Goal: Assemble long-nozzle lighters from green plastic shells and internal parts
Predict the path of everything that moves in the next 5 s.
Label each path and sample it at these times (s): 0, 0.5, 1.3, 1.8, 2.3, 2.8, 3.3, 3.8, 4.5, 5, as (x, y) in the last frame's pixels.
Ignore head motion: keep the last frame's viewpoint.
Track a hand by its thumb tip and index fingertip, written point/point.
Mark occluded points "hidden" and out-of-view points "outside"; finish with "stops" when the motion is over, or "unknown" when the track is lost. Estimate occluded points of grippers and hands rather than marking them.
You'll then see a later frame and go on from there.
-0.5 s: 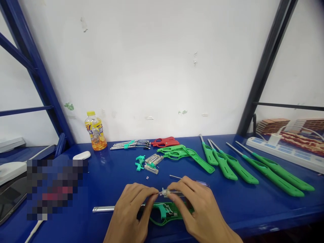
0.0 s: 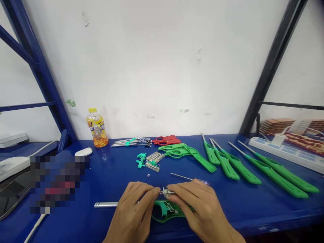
clear gas cartridge: (173, 193) (173, 191) (174, 194) (180, 197) (182, 203) stops
left hand: (151, 193)/(162, 192) (154, 192)/(162, 193) (155, 191)/(164, 194) (159, 199)/(167, 192) (170, 207)/(169, 205) (171, 206)/(169, 204) (168, 208)/(166, 210) (169, 208)/(166, 209) (164, 213)/(175, 202) (164, 217)/(174, 204)
right hand: (173, 194)/(167, 190) (172, 191)/(167, 189) (171, 194)/(167, 192) (181, 195)/(175, 197) (183, 199)/(177, 204) (183, 200)/(177, 205) (183, 201)/(176, 205) (183, 201)/(177, 207) (182, 200)/(174, 205) (182, 201)/(174, 198)

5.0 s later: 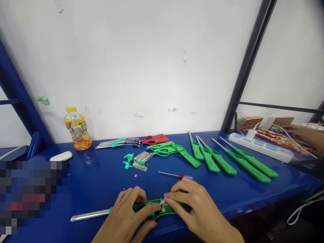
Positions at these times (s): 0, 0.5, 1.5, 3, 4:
green plastic cover shell: (187, 156) (185, 154) (166, 208) (160, 209) (157, 208)
right hand: (168, 199)/(160, 197) (189, 159)/(186, 148) (170, 219)/(158, 200) (161, 215)/(153, 199) (163, 192)/(163, 207)

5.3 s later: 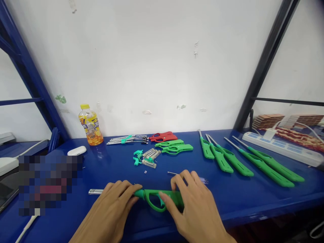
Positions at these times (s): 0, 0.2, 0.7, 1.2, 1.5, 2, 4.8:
green lighter body with metal nozzle: (152, 198) (153, 199) (152, 206) (153, 204) (151, 195) (153, 201) hidden
green plastic cover shell: (166, 198) (166, 198) (163, 205) (163, 202) (166, 197) (169, 200) hidden
left hand: (133, 196)/(141, 189) (133, 195)/(142, 191) (124, 208)/(145, 197) (126, 203)/(148, 193) (128, 190)/(141, 183) (135, 197)/(154, 187) unknown
right hand: (164, 191)/(172, 193) (161, 197)/(166, 197) (167, 198)/(167, 209) (166, 196)/(165, 204) (168, 206)/(162, 187) (174, 191)/(164, 185) unknown

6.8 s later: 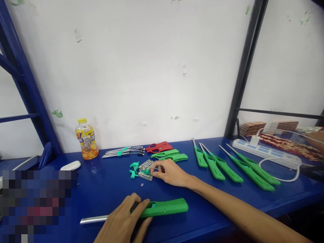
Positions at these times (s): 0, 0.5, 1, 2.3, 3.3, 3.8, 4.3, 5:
green lighter body with metal nozzle: (145, 211) (145, 211) hidden (138, 214) (131, 219) stops
green plastic cover shell: (160, 208) (161, 208) hidden (153, 208) (151, 211) (151, 212) stops
small screwdriver with red and purple handle: (165, 170) (164, 171) (161, 163) (163, 160) (161, 163) (161, 163) (185, 191) (184, 198)
right hand: (150, 173)/(153, 174) (150, 175)/(154, 175) (151, 164)/(154, 167) (152, 160)/(159, 166) (151, 163)/(156, 170) (150, 164)/(155, 172) (170, 187)/(173, 200) (169, 199)/(171, 211)

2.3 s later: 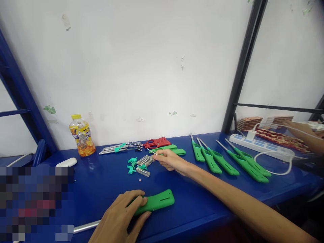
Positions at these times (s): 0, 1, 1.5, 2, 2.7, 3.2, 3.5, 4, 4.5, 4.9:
green lighter body with metal nozzle: (136, 209) (129, 214) (128, 216) stops
small screwdriver with red and purple handle: (160, 156) (159, 158) (159, 159) (180, 185) (179, 191) (182, 192) (181, 192) (185, 184) (189, 183) (185, 185)
left hand: (147, 210)/(149, 201) (142, 219)/(155, 206) (143, 216)/(156, 206) (148, 211)/(157, 205) (148, 214)/(156, 204) (149, 213)/(155, 203) (150, 212)/(156, 204) (150, 213)/(156, 203) (151, 214)/(156, 200) (151, 214)/(155, 200)
right hand: (149, 156)/(156, 161) (149, 159)/(154, 165) (148, 159)/(153, 167) (168, 182)/(171, 194) (167, 194)/(168, 204) (169, 193)/(171, 203) (168, 194)/(172, 204) (173, 185)/(174, 195) (179, 191)/(177, 188) (176, 189)/(177, 195)

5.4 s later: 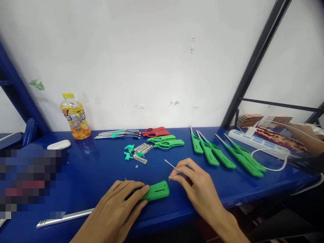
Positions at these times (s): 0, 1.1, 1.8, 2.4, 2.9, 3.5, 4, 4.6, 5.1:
small screwdriver with red and purple handle: (182, 173) (180, 199) (182, 196) (180, 200) (181, 195) (184, 170) (184, 142) (177, 165) (175, 165)
tiny metal screw: (169, 179) (165, 188) hidden hidden hidden hidden hidden hidden hidden
left hand: (146, 200)/(152, 187) (145, 199)/(152, 189) (150, 199)/(156, 186) (143, 199)/(151, 191) (144, 199)/(152, 188) (146, 200)/(152, 187) (138, 201)/(140, 199) (134, 198)/(139, 198) (132, 196)/(138, 202)
right hand: (174, 172)/(171, 179) (171, 192)/(165, 196) (169, 190)/(167, 200) (168, 192)/(172, 207) (168, 189)/(168, 200) (180, 170)/(184, 174) (184, 140)/(190, 132) (172, 153)/(167, 145) (169, 155)/(167, 152)

